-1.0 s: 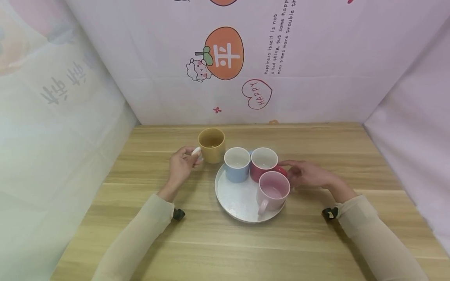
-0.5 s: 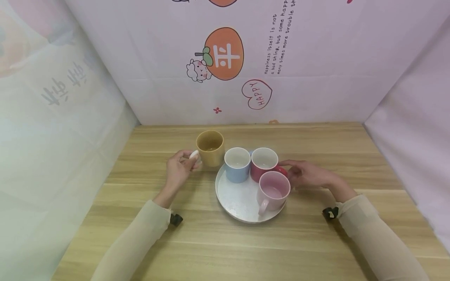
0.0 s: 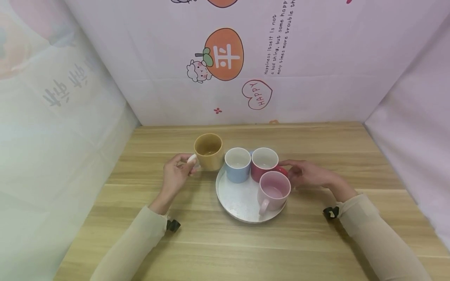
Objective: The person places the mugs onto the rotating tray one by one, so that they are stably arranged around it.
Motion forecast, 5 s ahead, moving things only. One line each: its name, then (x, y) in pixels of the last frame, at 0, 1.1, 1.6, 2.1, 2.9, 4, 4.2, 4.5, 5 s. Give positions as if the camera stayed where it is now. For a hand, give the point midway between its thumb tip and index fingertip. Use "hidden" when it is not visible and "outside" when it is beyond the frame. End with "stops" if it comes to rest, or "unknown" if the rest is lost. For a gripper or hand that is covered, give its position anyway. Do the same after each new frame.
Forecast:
yellow mug with white handle: (209, 151) (208, 163) (213, 170) (222, 177) (240, 185) (244, 188) stops
left hand: (199, 160) (197, 173) (200, 178) (209, 183) (225, 189) (229, 191) (229, 191) (229, 189) (229, 186)

